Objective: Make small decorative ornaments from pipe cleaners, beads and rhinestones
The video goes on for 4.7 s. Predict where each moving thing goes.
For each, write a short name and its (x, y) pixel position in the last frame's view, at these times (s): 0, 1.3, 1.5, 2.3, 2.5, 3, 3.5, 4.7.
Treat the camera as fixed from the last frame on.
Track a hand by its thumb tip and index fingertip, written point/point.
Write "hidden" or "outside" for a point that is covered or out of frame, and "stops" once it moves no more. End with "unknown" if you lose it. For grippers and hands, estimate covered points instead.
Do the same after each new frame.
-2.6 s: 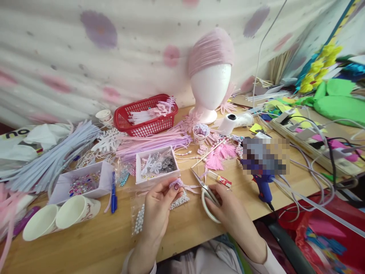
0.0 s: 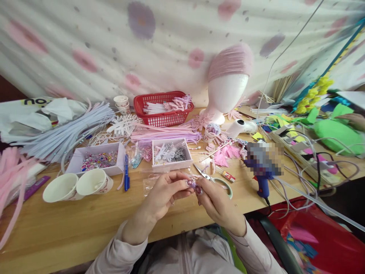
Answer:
small coiled lilac pipe cleaner ornament: (193, 184) (187, 192) (187, 193) (188, 186) (188, 188) (191, 188) (195, 189) (197, 187)
left hand: (195, 181)/(190, 180) (193, 189)/(192, 193) (192, 195)/(191, 201) (196, 192)/(194, 191) (194, 195)/(194, 193) (200, 193)/(196, 196) (195, 192)/(196, 201) (202, 190)/(196, 199)
right hand: (200, 189)/(199, 198) (199, 195)/(196, 206) (199, 197)/(195, 207) (199, 194)/(194, 200) (201, 197)/(193, 202) (206, 195)/(198, 202) (207, 199)/(203, 209) (207, 197)/(206, 209)

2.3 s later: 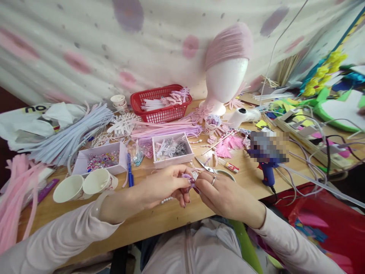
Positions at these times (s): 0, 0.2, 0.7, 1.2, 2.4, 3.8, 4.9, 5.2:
small coiled lilac pipe cleaner ornament: (189, 180) (189, 182) (192, 182) (196, 183) (198, 180) (199, 182) (201, 179) (200, 176)
left hand: (197, 185)/(195, 185) (195, 188)/(195, 186) (201, 186)/(197, 189) (196, 185)/(197, 194) (202, 183)/(197, 191) (204, 181)/(202, 193) (197, 180)/(199, 192) (198, 184)/(192, 189)
right hand: (201, 187)/(197, 193) (203, 189)/(195, 195) (208, 188)/(201, 194) (209, 191)/(206, 201) (209, 190)/(209, 201) (210, 186)/(209, 198) (205, 181)/(213, 194) (196, 178)/(207, 186)

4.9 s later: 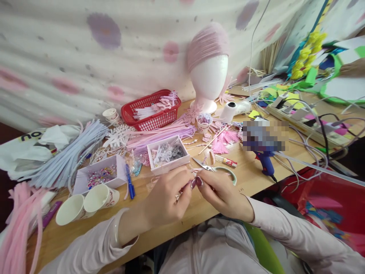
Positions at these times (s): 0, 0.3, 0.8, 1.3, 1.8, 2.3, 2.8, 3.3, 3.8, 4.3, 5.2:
small coiled lilac pipe cleaner ornament: (194, 180) (194, 178) (196, 179) (192, 178) (193, 181) (194, 178) (197, 175) (194, 174) (192, 175) (194, 154) (179, 149)
left hand: (190, 183)/(193, 195) (193, 186)/(189, 192) (200, 180)/(194, 186) (195, 178)/(196, 187) (189, 191)/(190, 200) (195, 176)/(194, 186) (200, 176)/(199, 187) (193, 171)/(192, 181) (193, 167)/(188, 182) (190, 141)/(190, 157) (177, 134)/(180, 152)
right hand: (199, 182)/(208, 194) (190, 181)/(203, 187) (203, 179)/(203, 191) (200, 178)/(204, 189) (191, 187)/(206, 187) (198, 182)/(195, 187) (199, 176)/(205, 189) (195, 169)/(199, 183) (195, 175)/(202, 188) (195, 160)/(195, 172) (180, 158)/(177, 166)

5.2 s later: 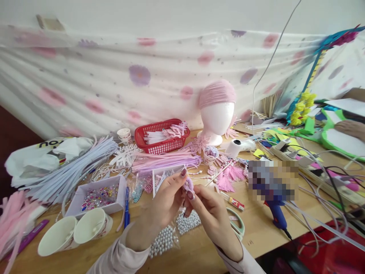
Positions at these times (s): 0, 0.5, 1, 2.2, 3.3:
small coiled lilac pipe cleaner ornament: (189, 186) (189, 183) (176, 176) (189, 182) (192, 182)
left hand: (189, 171)/(189, 189) (184, 168)/(185, 177) (179, 168)/(174, 175) (189, 174)/(186, 186) (181, 170)/(188, 172)
right hand: (189, 195)/(184, 203) (190, 191)/(185, 201) (187, 197)/(187, 201) (193, 188)/(189, 204) (196, 192)/(189, 202)

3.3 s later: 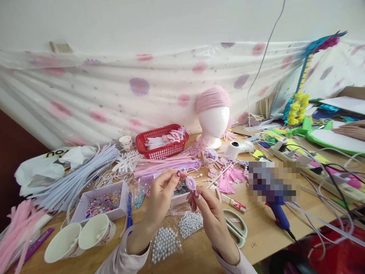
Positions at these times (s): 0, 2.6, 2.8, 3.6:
small coiled lilac pipe cleaner ornament: (191, 183) (197, 236) (199, 233) hidden
right hand: (195, 193)/(189, 203) (205, 234)/(198, 236) (211, 234)/(203, 236) (240, 207)/(246, 227)

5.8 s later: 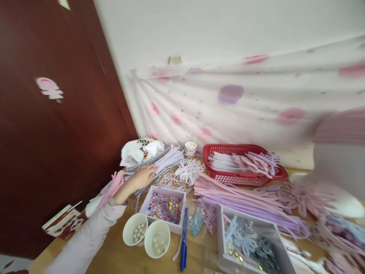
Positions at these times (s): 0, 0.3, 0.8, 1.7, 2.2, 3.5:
long bent pale pipe cleaner: hidden hidden (198, 175) (339, 190) hidden hidden
short lilac pipe cleaner piece: (178, 249) (178, 249) (178, 249) (178, 249) (178, 249) outside
left hand: (153, 175)/(160, 172) (162, 159)/(166, 158) (198, 177)/(203, 181) (248, 175)/(243, 171) (191, 188)/(187, 190) outside

